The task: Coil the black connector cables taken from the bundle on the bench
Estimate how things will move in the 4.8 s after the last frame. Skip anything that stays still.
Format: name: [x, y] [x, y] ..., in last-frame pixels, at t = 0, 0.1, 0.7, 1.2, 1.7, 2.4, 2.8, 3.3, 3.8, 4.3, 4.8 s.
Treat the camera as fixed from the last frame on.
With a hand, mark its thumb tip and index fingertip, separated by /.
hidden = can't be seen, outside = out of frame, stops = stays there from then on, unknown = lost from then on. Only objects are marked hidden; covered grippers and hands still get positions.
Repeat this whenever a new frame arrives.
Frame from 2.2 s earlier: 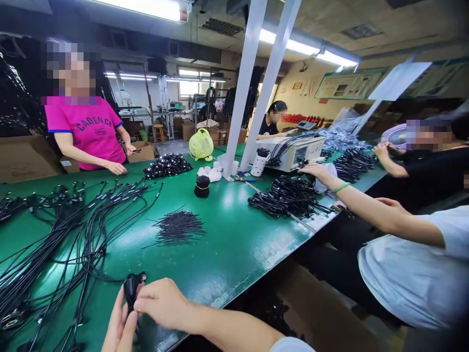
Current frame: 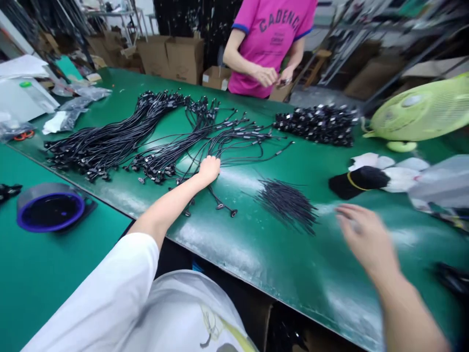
black connector cable: hidden hidden [175, 178] outside [88, 238] [166, 222] [186, 225] [203, 231] [205, 242] [225, 250] [226, 243]
left hand: [223, 169]/[222, 166] [221, 166]/[222, 166] [156, 220]/[158, 216] outside/[36, 305] [85, 209]/[95, 216] [130, 232]/[142, 242] [183, 230]/[189, 233] [192, 232]/[194, 242] [213, 256]/[217, 248] [219, 264]/[216, 270] [229, 257]/[218, 264]
right hand: [339, 221]/[323, 217] [303, 215]/[295, 212] [180, 161]/[180, 165] unknown

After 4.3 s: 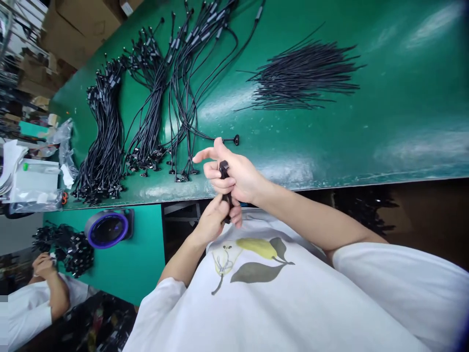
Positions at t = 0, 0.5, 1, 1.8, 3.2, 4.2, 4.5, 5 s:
black connector cable: [226, 186] [231, 177] [228, 170] [225, 162] [228, 195] [229, 178] [217, 153] [206, 187]
left hand: [228, 200]/[236, 205] [237, 188]/[235, 199] [248, 192]/[243, 205] [228, 170]/[233, 179] [235, 184]/[239, 187] [233, 190]/[238, 180] [202, 162]/[221, 155] [188, 169]/[221, 180]
right hand: [213, 133]/[199, 161] [246, 153]/[226, 157] [253, 194]/[258, 197] [275, 105]/[267, 115] [232, 193]/[229, 188] [234, 178]/[240, 180] [215, 162]/[228, 171] [214, 189]/[228, 197]

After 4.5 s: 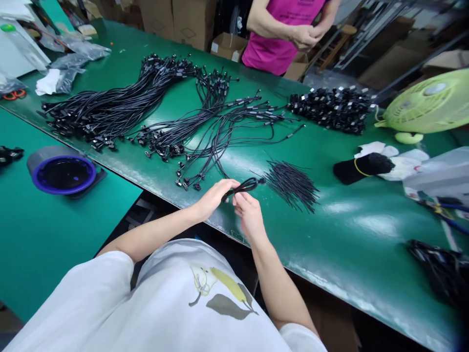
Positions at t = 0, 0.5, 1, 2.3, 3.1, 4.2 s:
black connector cable: [243, 188] [219, 205] [244, 197] hidden hidden hidden
left hand: [230, 185]/[243, 191] [225, 184]/[235, 208] [245, 219]/[247, 196] [202, 166]/[201, 158] [217, 193]/[216, 186] [208, 156]/[208, 139]
right hand: [237, 192]/[237, 204] [222, 210]/[225, 224] [246, 196]/[247, 212] [334, 206]/[317, 202] [212, 162]/[208, 162] [289, 116]/[275, 117]

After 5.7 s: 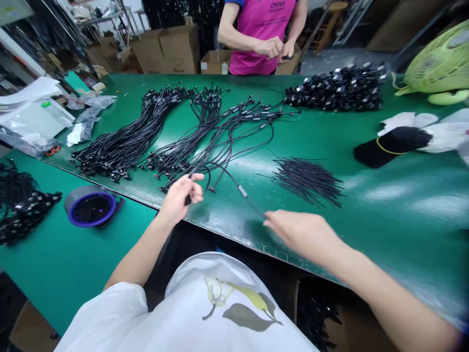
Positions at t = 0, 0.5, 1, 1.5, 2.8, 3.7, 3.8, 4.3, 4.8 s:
black connector cable: [224, 173] [238, 202] [239, 204] [257, 226] [266, 217] [268, 205] [267, 207] [262, 213] [239, 214]
left hand: [194, 178]/[203, 178] [232, 199]/[233, 213] [228, 201]/[235, 218] [256, 235]/[251, 243] [266, 221]/[258, 230] [259, 209]/[263, 207] [255, 217]/[261, 215] [250, 224]/[253, 219] [237, 199]/[249, 212]
right hand: [267, 223]/[269, 225] [251, 192]/[247, 202] [257, 191]/[248, 205] [289, 202]/[260, 205] [308, 193]/[300, 191] [264, 220]/[257, 219] [258, 225]/[250, 221] [250, 225]/[249, 232] [248, 205]/[245, 213]

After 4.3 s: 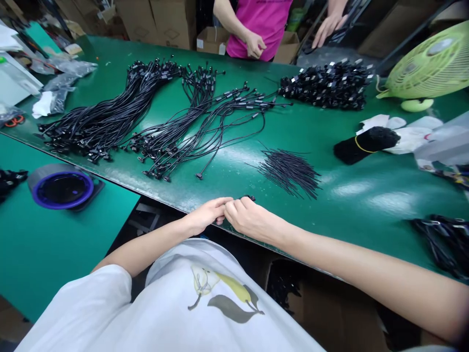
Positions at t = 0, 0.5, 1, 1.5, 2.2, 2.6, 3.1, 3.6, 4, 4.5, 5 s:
black connector cable: [245, 199] [223, 200] [227, 201] [235, 195] [266, 203] [274, 215] outside hidden hidden hidden hidden
black connector cable: hidden hidden hidden hidden hidden hidden hidden hidden [220, 139] [254, 123] [270, 140]
left hand: [233, 210]/[237, 206] [222, 184]/[233, 198] [231, 214]/[239, 215] [241, 200]/[243, 193] [268, 210]/[254, 217] [275, 209]/[263, 223] [232, 190]/[231, 185] [203, 157]/[204, 155] [200, 152]/[201, 155] [182, 161]/[184, 164] [199, 174]/[203, 175]
right hand: [234, 210]/[232, 218] [233, 192]/[229, 200] [231, 201]/[229, 210] [238, 203]/[236, 217] [269, 194]/[265, 193] [295, 188]/[286, 188] outside/[428, 213] [371, 194]/[342, 181] [242, 129]/[240, 130] [340, 91]/[349, 88] [348, 194]/[348, 179]

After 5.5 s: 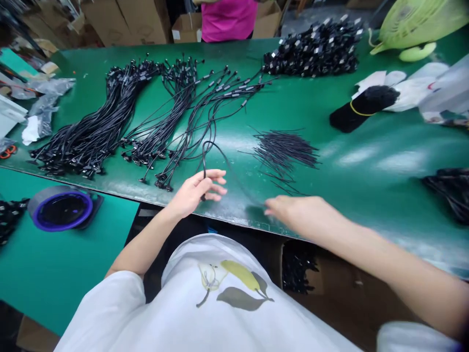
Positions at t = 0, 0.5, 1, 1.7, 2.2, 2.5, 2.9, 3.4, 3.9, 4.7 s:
black connector cable: [220, 156] [241, 200] [216, 181] [226, 165] [223, 204] [227, 210] [229, 205] [237, 217] [251, 205] [241, 194]
left hand: [215, 180]/[224, 177] [219, 221]/[221, 237] [183, 179]/[196, 179] [187, 175]/[187, 186] [230, 216]/[235, 224] [222, 214]/[217, 233] [225, 210]/[228, 215] [235, 212]/[236, 230] unknown
right hand: [270, 209]/[276, 211] [266, 186]/[267, 182] [290, 182]/[287, 180] [287, 185]/[287, 189] [236, 228]/[241, 233] [240, 203]/[232, 204] [243, 190]/[228, 191] [240, 185]/[233, 190] [238, 215]/[231, 212] [308, 186]/[304, 186]

